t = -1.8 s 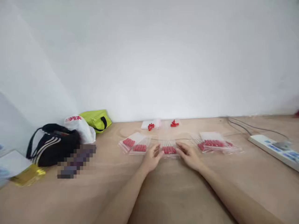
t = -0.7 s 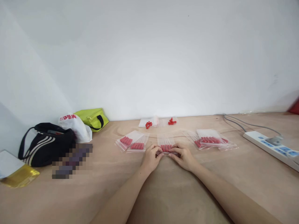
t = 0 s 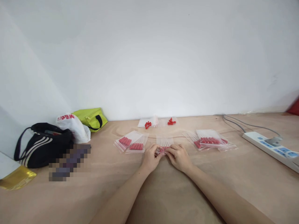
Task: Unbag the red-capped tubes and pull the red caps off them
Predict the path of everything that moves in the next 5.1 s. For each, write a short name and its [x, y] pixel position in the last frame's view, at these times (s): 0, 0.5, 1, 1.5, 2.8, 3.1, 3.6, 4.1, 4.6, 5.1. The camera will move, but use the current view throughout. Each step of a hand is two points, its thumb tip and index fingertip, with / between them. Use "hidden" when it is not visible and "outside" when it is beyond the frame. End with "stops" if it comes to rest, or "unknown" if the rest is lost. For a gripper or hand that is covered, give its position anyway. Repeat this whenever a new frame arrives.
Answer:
clear zip bag: [164, 145] [168, 144] [167, 144] [167, 144] [166, 152] [165, 153] [165, 154] [167, 152] [165, 154] [164, 153]
bunch of red-capped tubes: [164, 147] [166, 146] [166, 146] [166, 147] [167, 154] [167, 154] [168, 154] [172, 152] [176, 154] [192, 142]
left hand: [164, 154]/[163, 151] [163, 152]/[162, 151] [163, 150]/[161, 149] [164, 154]/[165, 148] [164, 161]/[166, 154] [164, 158]/[165, 152] [165, 158]/[165, 153] [162, 157]/[164, 152] [159, 156]/[162, 153] [158, 160]/[160, 154]
right hand: [167, 152]/[164, 154] [167, 153]/[166, 154] [166, 154]/[166, 155] [168, 152]/[168, 155] [175, 154]/[174, 155] [172, 162]/[169, 150] [171, 160]/[172, 156] [176, 153]/[175, 154] [174, 157]/[171, 153] [191, 144]/[190, 141]

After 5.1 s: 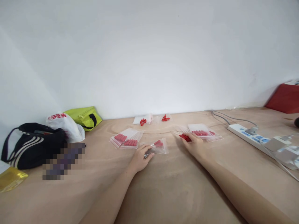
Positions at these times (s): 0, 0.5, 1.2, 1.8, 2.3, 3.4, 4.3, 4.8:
clear zip bag: [158, 147] [159, 148] [159, 153] [159, 153] [158, 149] [151, 150] [126, 138] [126, 139]
clear zip bag: [132, 140] [132, 140] [132, 140] [132, 140] [132, 140] [132, 140] [134, 141] [163, 145]
bunch of red-capped tubes: [183, 136] [177, 138] stops
small bunch of red-capped tubes: [157, 144] [158, 145] [162, 152] [168, 153] [182, 131] [181, 137] stops
bunch of red-capped tubes: [131, 142] [131, 142] [131, 142] [131, 142] [131, 142] [131, 142] [133, 143] [164, 147]
left hand: [153, 153]/[154, 149] [155, 156]/[157, 148] [155, 155]/[156, 148] [156, 158]/[158, 149] [157, 156]/[154, 149] [144, 149]/[143, 149] [125, 141]/[121, 137] [143, 146]/[144, 146]
right hand: [183, 138]/[182, 135] [175, 141]/[178, 140] [163, 155]/[168, 151] [170, 156]/[171, 155] [184, 129]/[186, 129] [179, 139]/[178, 140] [136, 148]/[136, 150] [175, 150]/[174, 153]

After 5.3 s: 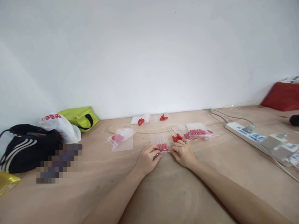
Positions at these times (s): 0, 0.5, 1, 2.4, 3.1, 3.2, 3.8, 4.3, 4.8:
clear zip bag: [160, 143] [160, 144] [160, 144] [160, 148] [159, 157] [159, 157] [159, 155] [157, 154] [157, 153]
bunch of red-capped tubes: [161, 146] [160, 146] [161, 147] [160, 150] [160, 157] [160, 157] [159, 155] [159, 154] [158, 152]
left hand: [160, 155]/[161, 154] [157, 154]/[158, 156] [159, 153]/[159, 156] [155, 152]/[158, 154] [157, 157]/[157, 149] stops
right hand: [170, 150]/[170, 152] [167, 154]/[166, 155] [163, 153]/[161, 155] [162, 156]/[162, 160] [169, 160]/[169, 160] [168, 161]/[169, 162] [166, 163]/[163, 148] [163, 159]/[163, 154] [162, 160]/[163, 155]

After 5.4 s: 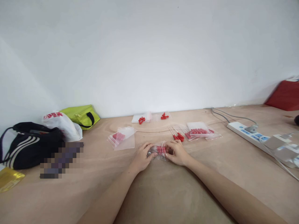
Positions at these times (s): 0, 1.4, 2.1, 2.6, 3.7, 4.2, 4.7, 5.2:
bunch of red-capped tubes: [161, 150] [173, 148] [175, 150] [178, 141] [172, 134] stops
small bunch of red-capped tubes: hidden [160, 148] [158, 147] [161, 146] [162, 147] [161, 147] [161, 149] [169, 152]
left hand: [156, 153]/[156, 147] [155, 154]/[154, 146] [152, 151]/[150, 144] [152, 151]/[150, 145] [152, 153]/[153, 146] [152, 153]/[153, 146] [153, 155]/[155, 147] [155, 158]/[156, 146]
right hand: [165, 154]/[165, 152] [176, 152]/[175, 148] [178, 157]/[177, 152] [181, 144]/[179, 141] [167, 144]/[167, 140] [168, 150]/[168, 148] [160, 153]/[163, 152] [171, 155]/[167, 153]

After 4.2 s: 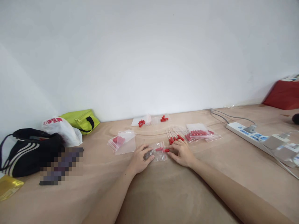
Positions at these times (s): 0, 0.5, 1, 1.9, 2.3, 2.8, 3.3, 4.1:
clear zip bag: [156, 152] [157, 154] [158, 156] [156, 150] [156, 151] [148, 152] [128, 140] [132, 143]
clear zip bag: [120, 140] [120, 140] [120, 140] [120, 140] [120, 140] [120, 140] [118, 137] [116, 132]
small bunch of red-capped tubes: [162, 150] [162, 152] [169, 155] [176, 138] [175, 139] hidden hidden hidden
bunch of red-capped tubes: [119, 141] [119, 141] [119, 141] [119, 141] [119, 141] [119, 141] [118, 137] [117, 132]
left hand: [153, 156]/[154, 149] [154, 158]/[156, 150] [156, 161]/[156, 149] [153, 154]/[150, 146] [146, 151]/[145, 147] [142, 151]/[143, 148] [119, 139]/[116, 138] [119, 135]/[122, 135]
right hand: [169, 152]/[168, 151] [161, 156]/[164, 155] [172, 158]/[168, 156] [178, 140]/[172, 140] [175, 144]/[172, 141] [169, 151]/[165, 149] [168, 152]/[164, 151] [167, 153]/[164, 153]

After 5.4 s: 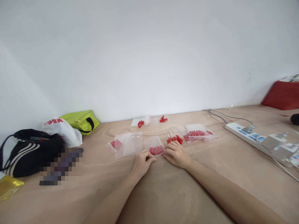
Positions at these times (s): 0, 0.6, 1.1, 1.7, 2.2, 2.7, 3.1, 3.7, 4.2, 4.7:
clear zip bag: [154, 147] [154, 146] [153, 145] [160, 157] [163, 160] [159, 163] [156, 164] stops
bunch of red-capped tubes: [156, 149] [157, 148] [157, 148] [161, 158] [165, 160] [160, 163] [159, 162] [160, 160] [162, 161] [166, 161]
left hand: [155, 159]/[154, 161] [160, 155]/[162, 157] [159, 155]/[163, 157] [155, 153]/[156, 148] [153, 167]/[155, 163] [156, 170]/[157, 155] [157, 167]/[156, 157] [156, 168]/[155, 157] [156, 169]/[156, 159] [155, 169]/[155, 160]
right hand: [164, 154]/[165, 155] [164, 153]/[165, 156] [163, 154]/[163, 157] [173, 164]/[173, 166] [174, 157]/[172, 156] [168, 172]/[165, 154] [164, 174]/[164, 164] [165, 168]/[165, 163] [167, 169]/[167, 164] [169, 166]/[169, 162]

